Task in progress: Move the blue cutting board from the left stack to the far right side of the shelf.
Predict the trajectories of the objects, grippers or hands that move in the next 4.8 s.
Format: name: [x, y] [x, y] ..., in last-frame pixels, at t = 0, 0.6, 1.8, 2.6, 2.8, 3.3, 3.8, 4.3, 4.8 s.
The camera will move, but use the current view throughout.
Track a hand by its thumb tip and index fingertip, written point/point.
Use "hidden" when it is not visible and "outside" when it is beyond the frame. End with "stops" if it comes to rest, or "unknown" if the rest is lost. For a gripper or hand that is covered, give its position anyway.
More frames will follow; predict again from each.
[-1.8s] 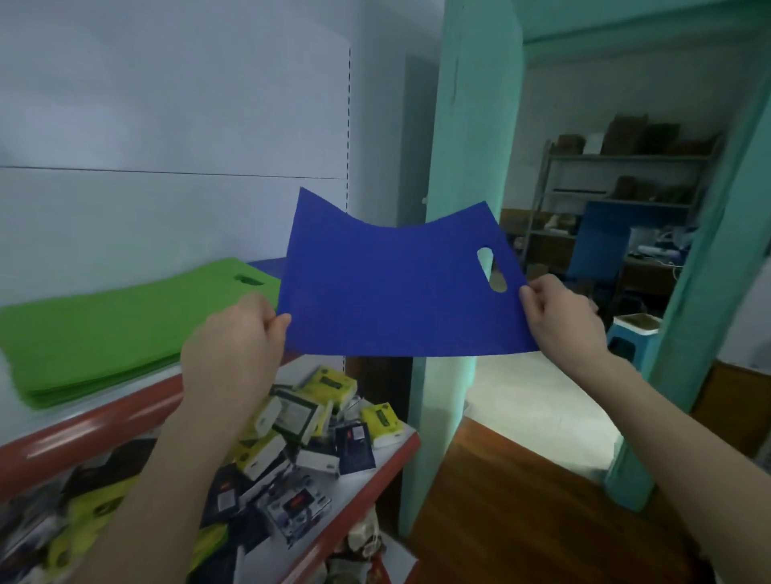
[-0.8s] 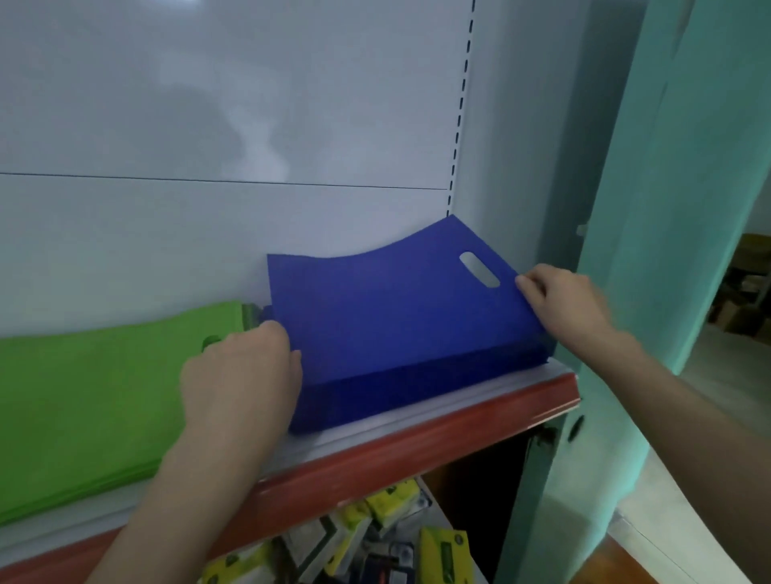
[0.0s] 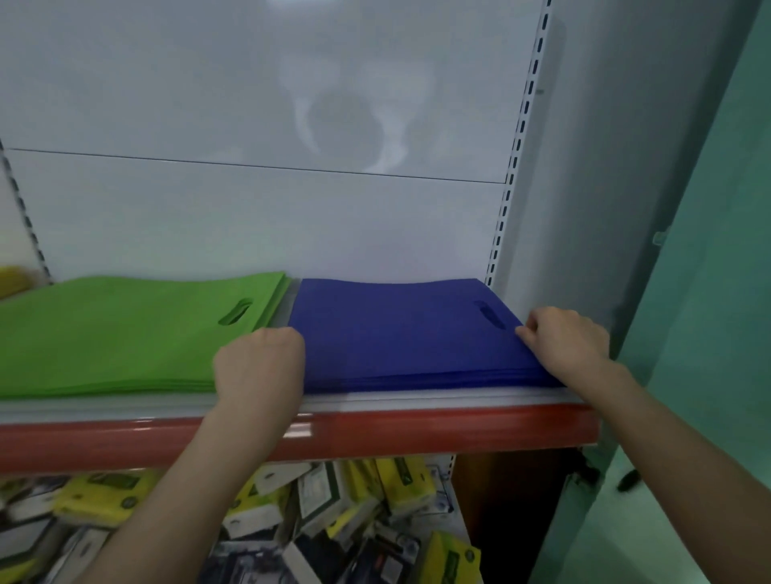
blue flat cutting board with handle slot: [407, 328] [354, 329] stops
left hand: [280, 349]/[277, 341] [176, 348]/[154, 389] unknown
right hand: [520, 316]/[534, 324] [469, 264]/[476, 270] unknown

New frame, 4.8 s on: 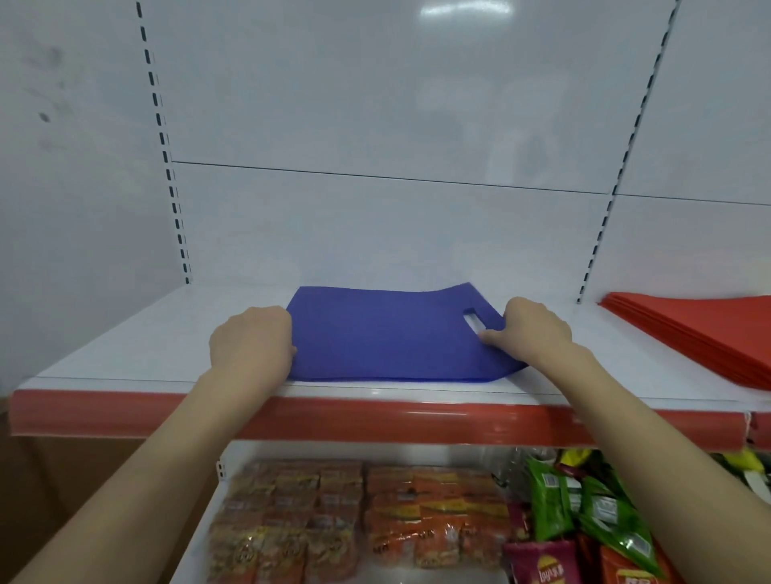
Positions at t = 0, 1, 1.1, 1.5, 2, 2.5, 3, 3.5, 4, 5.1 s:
blue flat cutting board with handle slot: [392, 334] [444, 293] [483, 303] [768, 345] outside outside outside outside outside outside
left hand: [287, 340]/[272, 338] [328, 329]/[315, 337] [363, 336]/[351, 347] [659, 352]/[635, 361] outside outside outside outside outside outside
right hand: [485, 328]/[513, 329] [596, 289]/[605, 301] [642, 296]/[653, 310] outside outside unknown

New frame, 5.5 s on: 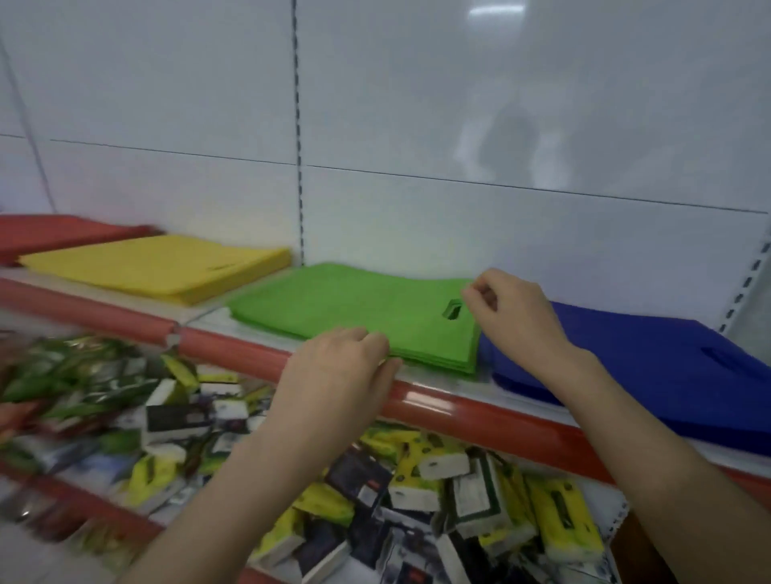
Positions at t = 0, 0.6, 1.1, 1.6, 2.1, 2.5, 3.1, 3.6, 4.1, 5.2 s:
left hand: [399, 358]/[377, 367] outside outside outside outside outside outside outside outside outside
right hand: [463, 284]/[469, 296] outside outside outside outside outside outside outside outside outside

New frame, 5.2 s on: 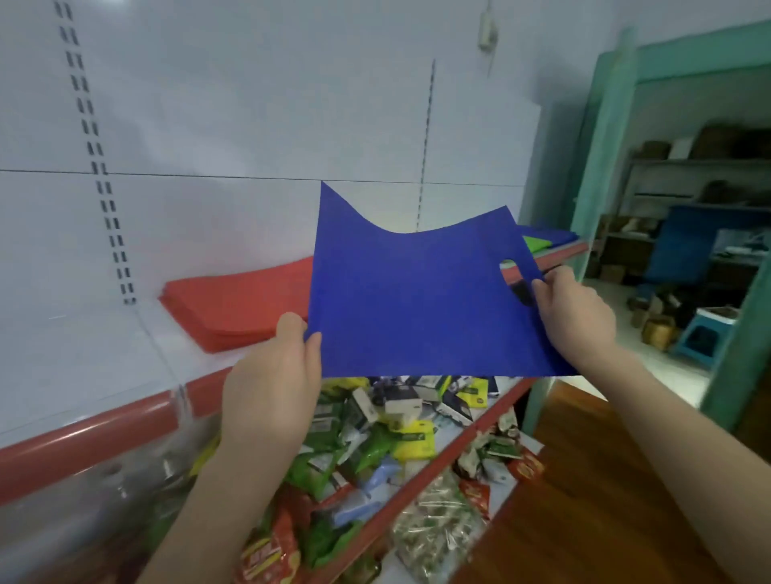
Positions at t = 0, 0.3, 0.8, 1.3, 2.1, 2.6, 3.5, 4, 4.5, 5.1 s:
blue flat cutting board with handle slot: [428, 303] [545, 305] [599, 267] [629, 254] [560, 223] [534, 230] [525, 242] [523, 241] [529, 237] [529, 238]
left hand: [314, 328]/[301, 337] [462, 304]/[452, 310] [537, 257]/[529, 263] [582, 252]/[578, 255] [545, 220]/[536, 222] [532, 230]/[526, 235] [532, 235]/[535, 239] [534, 235]/[529, 239] [549, 237]/[529, 237] [547, 244]/[532, 238]
right hand: [538, 275]/[551, 282] [649, 296]/[657, 304] [684, 267]/[692, 275] [700, 251]/[706, 257] [604, 213]/[605, 217] [568, 208]/[568, 212] [553, 224]/[555, 230] [555, 223]/[553, 230] [573, 239]/[559, 232] [571, 240]/[559, 233]

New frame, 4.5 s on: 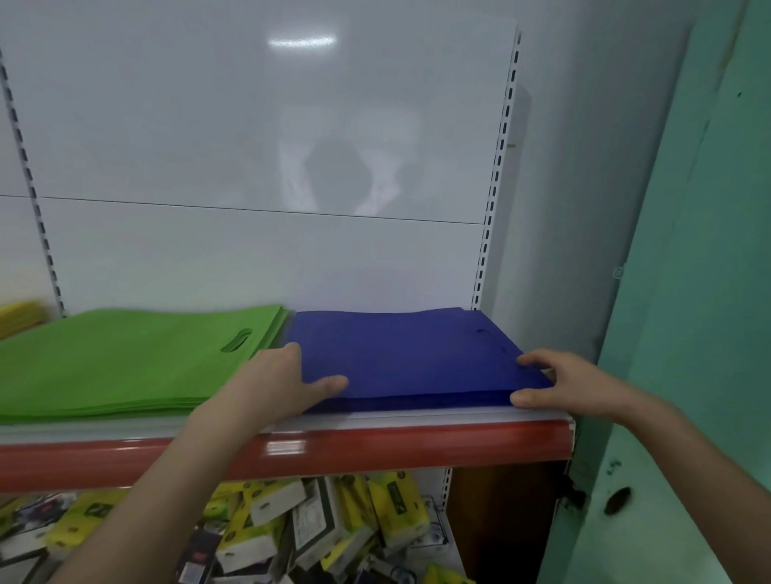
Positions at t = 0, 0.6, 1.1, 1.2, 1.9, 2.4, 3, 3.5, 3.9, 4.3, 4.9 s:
left hand: [343, 373]/[299, 357] [320, 394]/[302, 362] [307, 394]/[295, 374] [306, 392]/[295, 370] [301, 391]/[292, 371] [297, 389]/[292, 384] [292, 390]/[285, 374] stops

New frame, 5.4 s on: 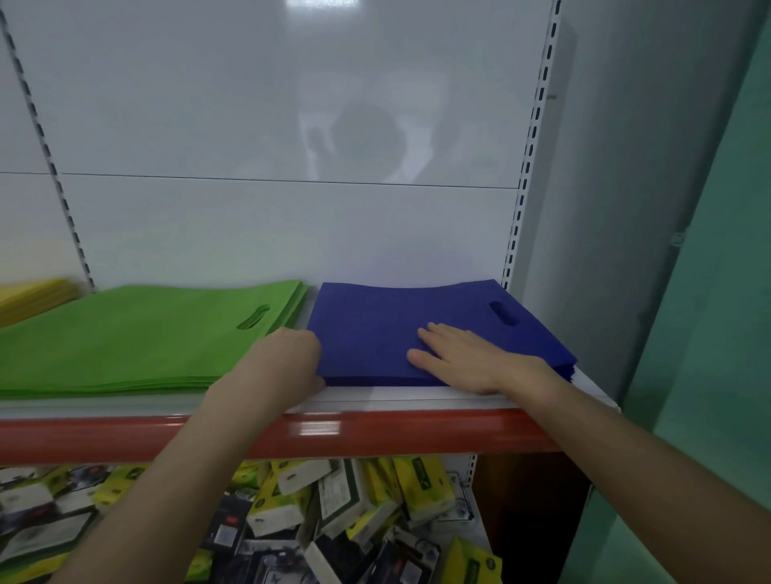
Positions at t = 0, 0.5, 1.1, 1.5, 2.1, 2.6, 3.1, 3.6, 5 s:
left hand: [316, 367]/[299, 373] [413, 340]/[396, 320] [415, 315]/[403, 298] [389, 299]/[366, 284] [408, 342]/[390, 327] [408, 341]/[392, 319] [408, 341]/[392, 320] [409, 341]/[389, 340] [69, 308]/[80, 291]
right hand: [409, 353]/[419, 327] [408, 356]/[422, 325] [408, 356]/[421, 325] [408, 356]/[422, 326] [461, 350]/[476, 330] [411, 314]/[415, 301] [427, 358]/[432, 332] [428, 359]/[432, 335] [128, 365]/[161, 333]

